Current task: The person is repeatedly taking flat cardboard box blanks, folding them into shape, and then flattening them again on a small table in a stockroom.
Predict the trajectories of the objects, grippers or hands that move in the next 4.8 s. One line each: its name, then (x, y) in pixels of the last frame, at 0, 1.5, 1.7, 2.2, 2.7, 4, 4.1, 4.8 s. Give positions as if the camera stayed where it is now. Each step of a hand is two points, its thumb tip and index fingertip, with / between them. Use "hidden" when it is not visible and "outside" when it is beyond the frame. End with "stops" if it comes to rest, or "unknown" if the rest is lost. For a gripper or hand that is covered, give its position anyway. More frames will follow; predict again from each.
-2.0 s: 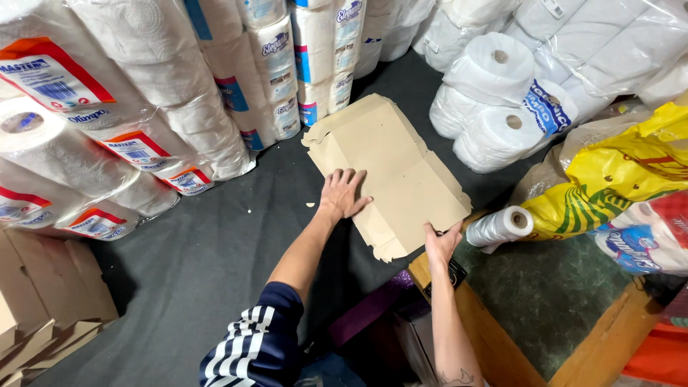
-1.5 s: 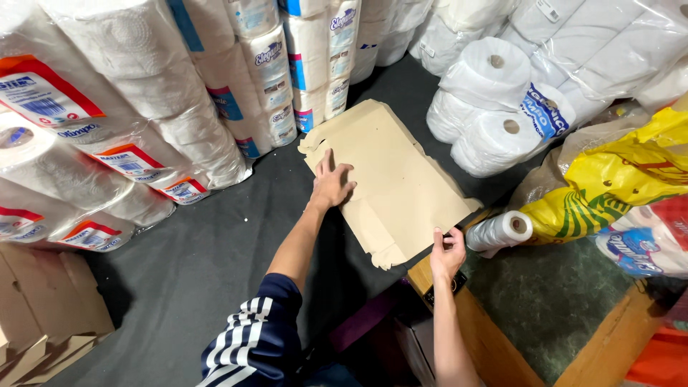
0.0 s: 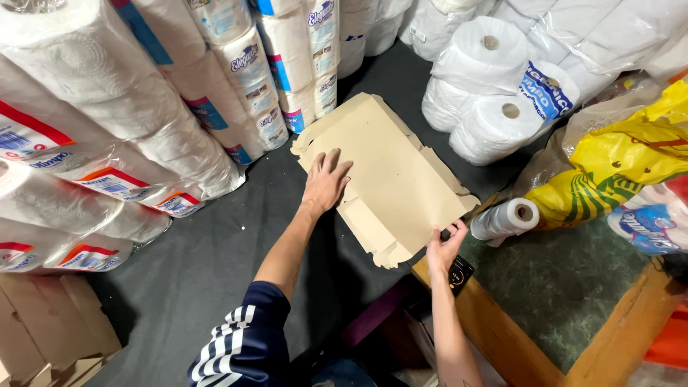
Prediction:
brown cardboard clamshell box: (387, 177) (389, 179) (389, 174) (388, 179) (383, 181) (298, 268) stops
brown cardboard clamshell box: (19, 328) (19, 328) (19, 328) (19, 328) (19, 328) (103, 365) (187, 322) (226, 321)
left hand: (349, 179)/(350, 163) (318, 136)/(294, 140) (322, 137)/(301, 115) (372, 190)/(372, 170) (367, 206)/(369, 189) outside outside outside
right hand: (438, 227)/(454, 221) (427, 230)/(439, 226) (430, 230)/(443, 225) (427, 225)/(460, 221) (394, 219)/(406, 203) (188, 376)/(181, 355) (205, 343)/(188, 356) (201, 351)/(213, 314)

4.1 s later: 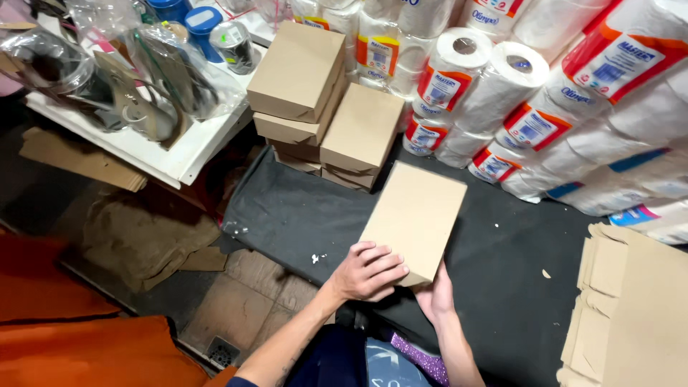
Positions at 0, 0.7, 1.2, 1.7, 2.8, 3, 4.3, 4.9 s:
brown cardboard clamshell box: (415, 224) (434, 252) (444, 261) (430, 246) (434, 241) stops
left hand: (394, 289)/(405, 269) (420, 298)/(412, 272) (436, 319)/(442, 274) (366, 239)/(368, 230) (424, 297)/(435, 298) (434, 297)/(441, 294) (423, 290)/(422, 291) (424, 294)/(422, 292)
right hand: (439, 252)/(413, 243) (451, 257)/(469, 247) (465, 284)/(476, 265) (482, 293)/(495, 279) (458, 310)/(459, 307) (474, 318)/(472, 315) (436, 294)/(441, 299) (436, 297)/(437, 298)

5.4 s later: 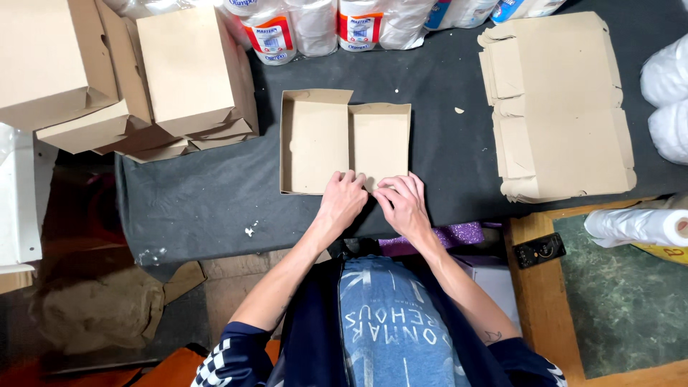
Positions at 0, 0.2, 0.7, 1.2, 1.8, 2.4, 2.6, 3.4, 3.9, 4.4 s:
left hand: (353, 201)/(357, 198) (341, 199)/(349, 196) (311, 200)/(304, 190) (289, 206)/(296, 198) (272, 209)/(282, 196) (327, 198)/(327, 199) (364, 201)/(358, 196) (374, 200)/(380, 194) (321, 200)/(322, 196) (320, 201)/(321, 197)
right hand: (374, 195)/(377, 195) (390, 192)/(392, 191) (368, 202)/(358, 199) (315, 198)/(320, 198) (333, 202)/(328, 203) (424, 157)/(412, 152) (387, 198)/(387, 190) (401, 202)/(396, 199) (437, 202)/(427, 194) (339, 201)/(341, 197)

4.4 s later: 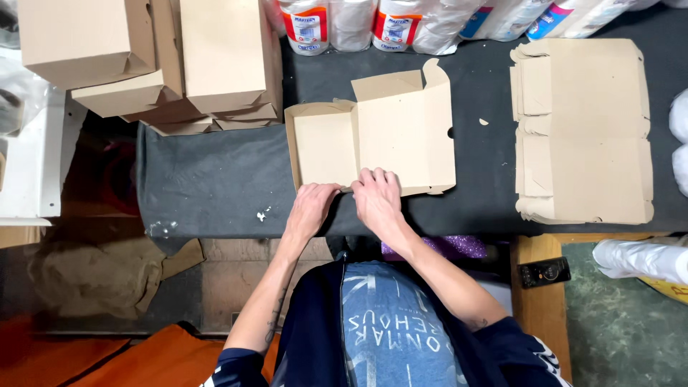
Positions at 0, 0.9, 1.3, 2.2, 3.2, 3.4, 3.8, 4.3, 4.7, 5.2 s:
brown cardboard clamshell box: (371, 137) (373, 145) (373, 146) (378, 141) (626, 126) (602, 127) (577, 136) stops
left hand: (338, 194)/(339, 190) (305, 197)/(304, 193) (301, 200)/(307, 195) (297, 171)/(302, 160) outside (592, 126)/(603, 115) (564, 154)/(564, 131) (516, 161)/(534, 142) (344, 134)/(341, 126) (203, 84)/(217, 106)
right hand: (356, 196)/(358, 192) (344, 208)/(343, 188) (322, 192)/(328, 193) (470, 161)/(455, 154) (636, 230)/outside (613, 203)/(661, 220) (609, 206)/(653, 211) (593, 213)/(631, 226) (377, 204)/(373, 205) (283, 180)/(277, 173)

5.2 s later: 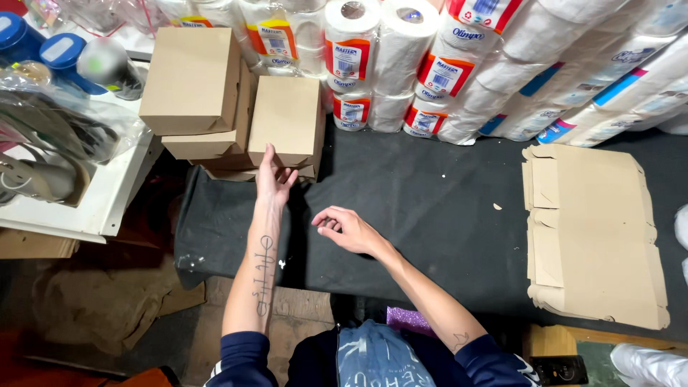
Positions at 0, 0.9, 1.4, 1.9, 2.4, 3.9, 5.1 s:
brown cardboard clamshell box: (286, 118) (353, 210) (338, 203) (347, 206) (342, 206) (370, 200) (365, 202)
left hand: (270, 142)/(273, 160) (340, 261)/(352, 279) (331, 237)/(318, 222) (325, 236)/(323, 221) (272, 217)/(281, 203) (374, 257)/(387, 249) (351, 253)/(359, 248)
right hand: (320, 231)/(316, 224) (378, 215)/(381, 210) (354, 219)/(360, 214) (352, 201)/(366, 194) (391, 216)/(405, 199) (406, 259)/(405, 256) (389, 253)/(394, 258)

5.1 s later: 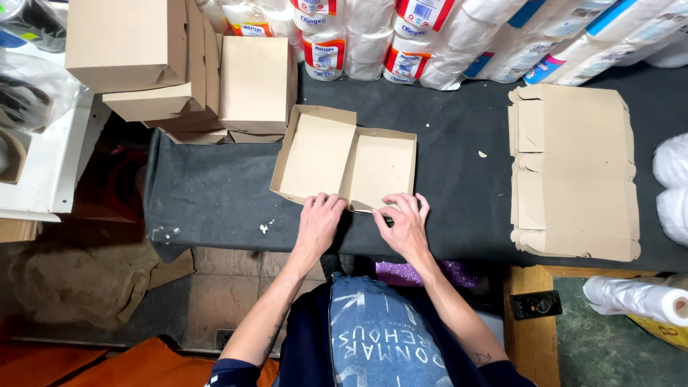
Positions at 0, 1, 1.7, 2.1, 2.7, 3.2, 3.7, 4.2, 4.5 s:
brown cardboard clamshell box: (346, 161) (371, 171) (375, 193) (389, 156) (385, 153) (385, 158) (384, 159) stops
left hand: (335, 215)/(342, 210) (311, 219)/(318, 214) (296, 209)/(315, 187) (368, 217)/(364, 213) (393, 210)/(393, 209) (374, 206)/(376, 201) (349, 205)/(350, 203) (341, 207)/(344, 204) (327, 202)/(327, 198)
right hand: (373, 212)/(378, 217) (331, 216)/(341, 217) (398, 237)/(392, 241) (396, 217)/(393, 207) (408, 217)/(409, 213) (442, 222)/(438, 219) (370, 213)/(376, 212) (355, 208)/(358, 209) (382, 211)/(385, 212)

